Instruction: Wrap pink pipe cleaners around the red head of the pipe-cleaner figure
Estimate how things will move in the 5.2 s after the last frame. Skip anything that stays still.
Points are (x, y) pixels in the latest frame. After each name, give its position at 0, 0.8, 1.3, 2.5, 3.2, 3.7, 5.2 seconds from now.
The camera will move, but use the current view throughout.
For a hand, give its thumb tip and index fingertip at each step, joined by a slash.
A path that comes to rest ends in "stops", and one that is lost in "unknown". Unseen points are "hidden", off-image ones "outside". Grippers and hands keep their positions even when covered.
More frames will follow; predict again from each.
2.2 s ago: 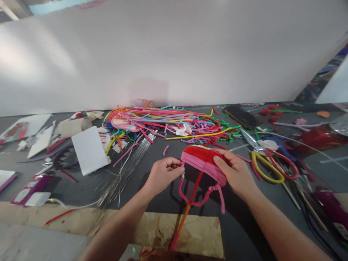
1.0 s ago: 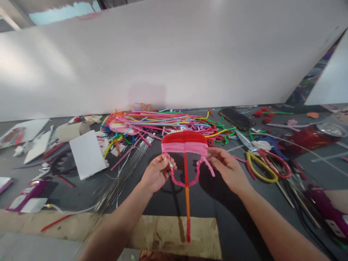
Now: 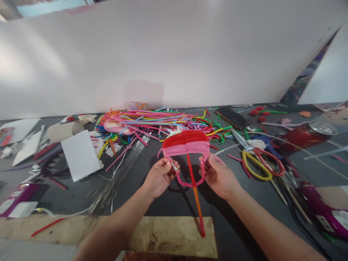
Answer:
red and pink pipe-cleaner figure: (188, 153) (184, 153) (191, 162) (185, 160) (187, 159) (186, 159) (193, 164)
left hand: (174, 163)/(171, 163) (171, 162)/(169, 163) (177, 167)/(174, 169) (172, 162)/(170, 164) (173, 162)/(171, 164) (173, 164)/(172, 166) (181, 173)/(182, 173)
right hand: (207, 155)/(206, 157) (221, 149)/(214, 145) (205, 164)/(204, 144) (209, 168)/(202, 152) (211, 165)/(203, 151) (211, 162)/(205, 151) (190, 178)/(187, 179)

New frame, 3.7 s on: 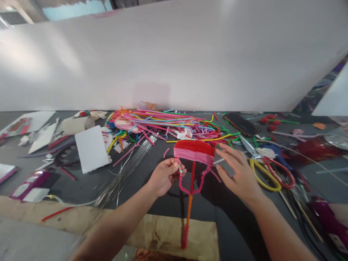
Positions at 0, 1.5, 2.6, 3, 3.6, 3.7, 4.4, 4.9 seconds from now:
red and pink pipe-cleaner figure: (194, 161) (200, 166) (198, 168) (194, 161) (182, 153) (182, 152) (179, 155) (189, 147)
left hand: (181, 164)/(179, 166) (189, 174)/(188, 174) (189, 170)/(187, 176) (189, 175)/(185, 168) (178, 164)/(174, 158) (178, 164)/(174, 158) (179, 167)/(176, 159) (176, 163)/(178, 157)
right hand: (219, 166)/(214, 154) (197, 180)/(193, 180) (189, 188)/(187, 183) (191, 186)/(187, 176) (189, 188)/(191, 195) (187, 188)/(187, 192) (185, 192)/(183, 196) (187, 185)/(188, 189)

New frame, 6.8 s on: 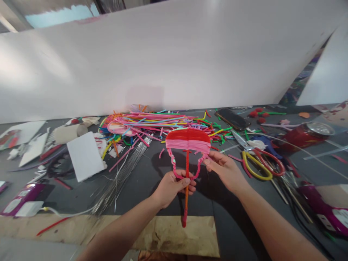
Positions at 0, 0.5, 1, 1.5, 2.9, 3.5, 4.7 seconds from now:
red and pink pipe-cleaner figure: (188, 150) (189, 151) (188, 151) (186, 157) (186, 158) (181, 155) (188, 172)
left hand: (192, 179)/(191, 178) (193, 180)/(192, 179) (192, 183)/(192, 181) (191, 193)/(190, 190) (194, 193)/(193, 190) (193, 187)/(190, 184) (172, 192)/(164, 198)
right hand: (205, 159)/(201, 157) (208, 157)/(205, 161) (209, 159)/(205, 160) (207, 167)/(205, 169) (202, 171)/(200, 172) (198, 164)/(199, 169) unknown

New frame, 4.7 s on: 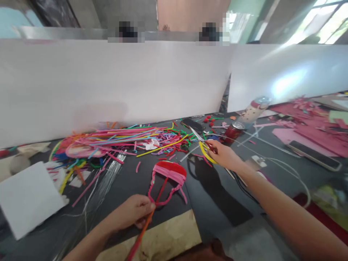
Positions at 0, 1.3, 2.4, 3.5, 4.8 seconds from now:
pile of colorful pipe cleaners: (120, 142) (120, 142) (120, 142) (124, 146) (108, 148)
left hand: (154, 204)/(147, 214) (157, 121)/(157, 120) (157, 124)/(157, 120) (145, 158)/(147, 137) (126, 154)/(126, 137)

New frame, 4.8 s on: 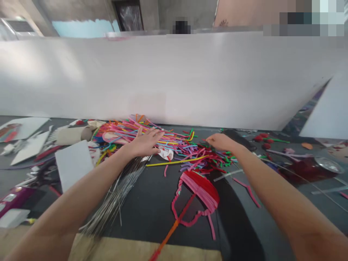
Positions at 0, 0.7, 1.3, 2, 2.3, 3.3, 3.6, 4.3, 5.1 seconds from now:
long pink pipe cleaner: hidden hidden hidden (148, 136) (163, 116) (228, 157) (231, 151) (224, 153) (228, 161)
pile of colorful pipe cleaners: (146, 138) (148, 140) (148, 140) (148, 140) (148, 140) (154, 137) (150, 137) (145, 135) (146, 135)
long yellow pipe cleaner: (178, 162) (178, 162) (180, 157) (203, 138) (210, 140) (210, 140) hidden hidden hidden
left hand: (160, 149)/(164, 132) (163, 243)/(165, 216) (174, 228)/(177, 210) (149, 135)/(150, 138) (159, 119)/(162, 119) (214, 155)/(215, 140) (196, 140)/(196, 133) (188, 156)/(195, 152) (197, 212)/(190, 207)

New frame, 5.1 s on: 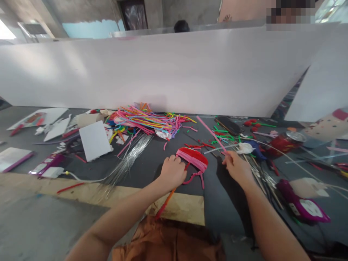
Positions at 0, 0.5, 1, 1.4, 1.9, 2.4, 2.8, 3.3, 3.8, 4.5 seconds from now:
red and pink pipe-cleaner figure: (190, 163) (182, 151) (182, 141) (192, 150) (185, 152) (175, 143) (176, 144) (184, 154) (182, 155) (180, 154)
long pink pipe cleaner: (215, 138) (222, 158) (222, 138) (211, 148) (207, 146) (202, 150) (200, 151) (201, 157) stops
left hand: (187, 172)/(182, 170) (171, 157)/(170, 161) (175, 148)/(174, 150) (177, 150)/(174, 142) (179, 156)/(183, 152) (171, 147)/(173, 144) (172, 148)/(174, 144) (181, 159)/(179, 159) (175, 157)/(174, 158) (168, 153)/(171, 154)
right hand: (227, 156)/(224, 153) (223, 156)/(224, 156) (216, 138)/(216, 138) (204, 145)/(206, 147) (207, 146)/(204, 145) (208, 151)/(205, 151) (204, 153)/(201, 154) (204, 158)/(202, 159) (202, 158)/(200, 160) (203, 158)/(201, 157)

